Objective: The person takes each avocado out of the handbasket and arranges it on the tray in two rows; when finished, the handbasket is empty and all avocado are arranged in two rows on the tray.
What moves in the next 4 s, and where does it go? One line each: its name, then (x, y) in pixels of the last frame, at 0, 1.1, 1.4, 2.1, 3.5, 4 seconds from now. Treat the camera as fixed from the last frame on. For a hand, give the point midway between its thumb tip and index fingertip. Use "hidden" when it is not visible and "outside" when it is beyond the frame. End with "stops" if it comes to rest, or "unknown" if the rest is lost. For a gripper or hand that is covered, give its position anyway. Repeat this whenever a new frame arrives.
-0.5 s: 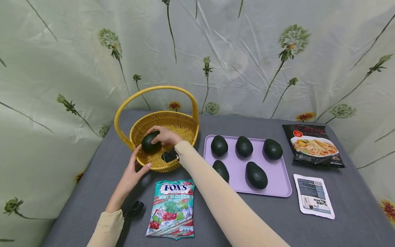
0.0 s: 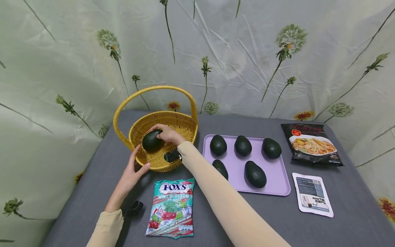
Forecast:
dark green avocado: (152, 141) (156, 137) (172, 133) (247, 143) (278, 174) (282, 175)
right hand: (150, 134) (151, 131) (166, 126) (245, 136) (279, 165) (278, 161)

